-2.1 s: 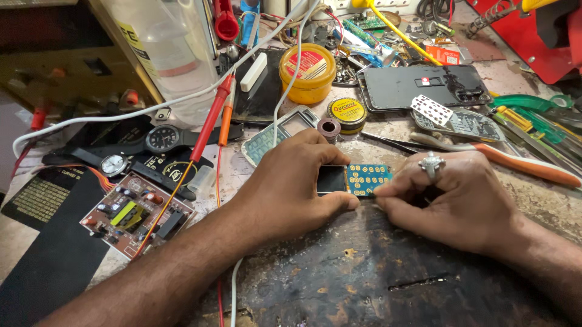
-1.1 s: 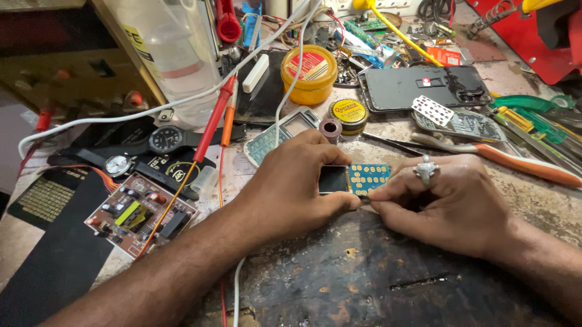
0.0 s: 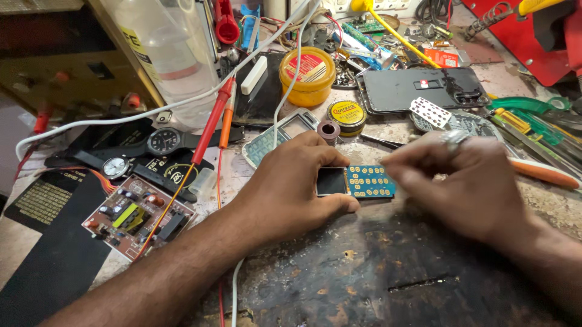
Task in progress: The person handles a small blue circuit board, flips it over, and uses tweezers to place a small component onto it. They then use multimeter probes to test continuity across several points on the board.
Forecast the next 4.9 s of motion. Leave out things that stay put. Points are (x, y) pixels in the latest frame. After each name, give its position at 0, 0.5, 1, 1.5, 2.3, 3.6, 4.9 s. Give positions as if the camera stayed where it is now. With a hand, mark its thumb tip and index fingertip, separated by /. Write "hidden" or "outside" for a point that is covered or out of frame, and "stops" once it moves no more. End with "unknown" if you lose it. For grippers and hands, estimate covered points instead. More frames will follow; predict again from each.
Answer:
small thin metal blade: (377, 183) (390, 175) (388, 188) (389, 188) (390, 186) (387, 176) (383, 185)
right hand: (396, 169)/(391, 166) (403, 181)/(400, 175) (400, 192)/(396, 182) (403, 193)/(397, 186) (405, 193)/(401, 189) (404, 183)/(398, 176) (397, 193)/(391, 180)

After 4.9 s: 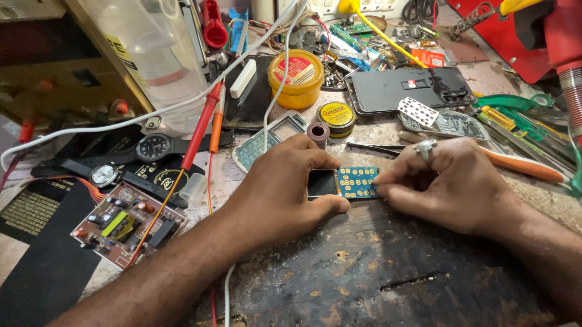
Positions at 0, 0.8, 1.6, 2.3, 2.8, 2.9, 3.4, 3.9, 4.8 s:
small thin metal blade: (374, 185) (371, 184) (367, 185) (368, 181) (367, 181) (366, 184) (367, 181) stops
right hand: (387, 193)/(381, 180) (383, 192)/(379, 183) (380, 194)/(375, 186) (380, 190)/(374, 179) (379, 188)/(378, 186) (379, 194)/(374, 189) (382, 190)/(376, 183) (376, 192)/(372, 184) (376, 188)/(371, 178)

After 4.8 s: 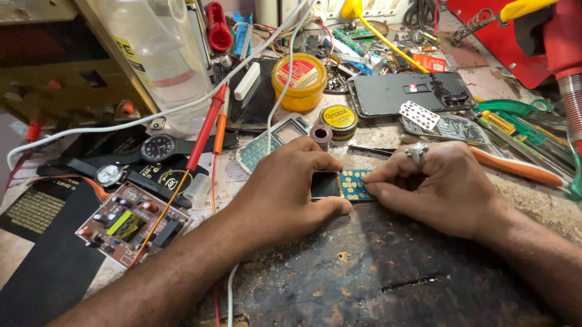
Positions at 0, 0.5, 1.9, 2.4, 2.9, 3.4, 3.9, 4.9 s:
small thin metal blade: (363, 183) (363, 182) (383, 174) (379, 177) (377, 174) (377, 170) (377, 173) (376, 175)
right hand: (375, 191)/(371, 181) (375, 190)/(371, 180) (398, 185)/(393, 178) (389, 182)/(388, 177) (390, 178)/(388, 173) (393, 176)/(387, 169) (390, 179)/(385, 172) (390, 179)/(385, 175)

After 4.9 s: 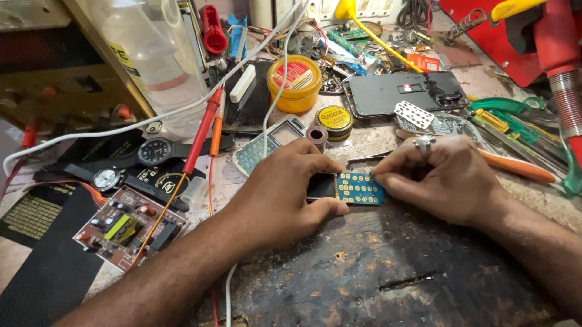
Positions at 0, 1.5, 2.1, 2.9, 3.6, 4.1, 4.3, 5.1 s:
right hand: (386, 179)/(381, 174) (384, 179)/(378, 174) (387, 174)/(378, 168) (389, 176)/(379, 172) (381, 174)/(377, 171) (383, 173)/(379, 168) (381, 176)/(375, 170) (377, 173)/(371, 166)

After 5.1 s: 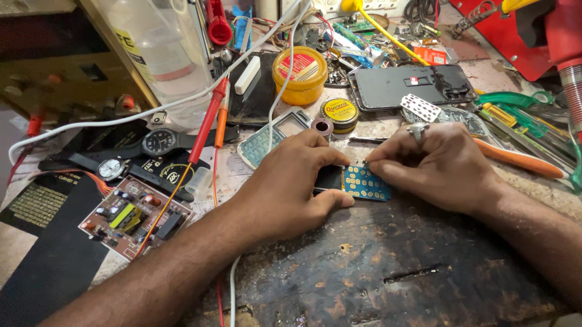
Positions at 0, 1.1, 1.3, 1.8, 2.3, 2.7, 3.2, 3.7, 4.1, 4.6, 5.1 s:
small thin metal blade: (366, 163) (358, 168) (360, 166) (357, 169) (356, 165) (366, 171) (366, 170) (363, 181) (361, 170) (357, 183) (356, 171)
right hand: (380, 168)/(374, 161) (370, 170)/(364, 168) (371, 169)/(364, 167) (369, 173)/(366, 170) (375, 171)/(369, 166) (382, 178)/(375, 170) (381, 172)/(374, 168) (377, 183)/(371, 179) (378, 175)/(374, 170) (368, 187)/(364, 185) (371, 178)/(366, 171)

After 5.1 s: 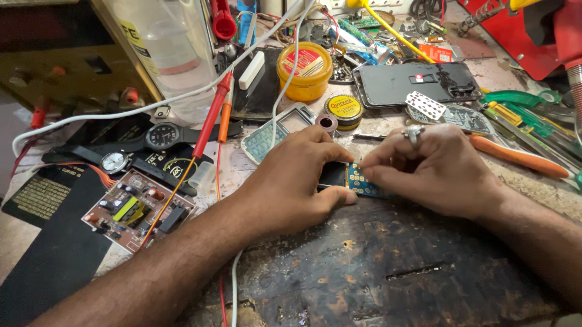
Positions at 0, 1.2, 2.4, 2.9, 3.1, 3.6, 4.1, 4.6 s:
red multimeter probe: (212, 115) (212, 115) (212, 115) (232, 115) (238, 115) (230, 112) (323, 162) (300, 153)
orange multimeter probe: (226, 119) (226, 119) (226, 119) (229, 106) (230, 101) (232, 90) (332, 152) (496, 129)
small thin metal blade: (358, 169) (354, 165) (401, 168) stops
left hand: (354, 205)/(350, 165) (354, 205)/(348, 165) (354, 212)/(349, 166) (264, 110)/(216, 76) (254, 129)/(204, 91) (234, 134)/(216, 105) (335, 176)/(329, 117) (330, 122)/(369, 88)
right hand: (373, 176)/(368, 169) (369, 169)/(364, 160) (402, 125)/(422, 96) (409, 120)/(418, 103) (416, 123)/(415, 103) (423, 116)/(425, 99) (369, 166)/(392, 116) (451, 106)/(447, 83)

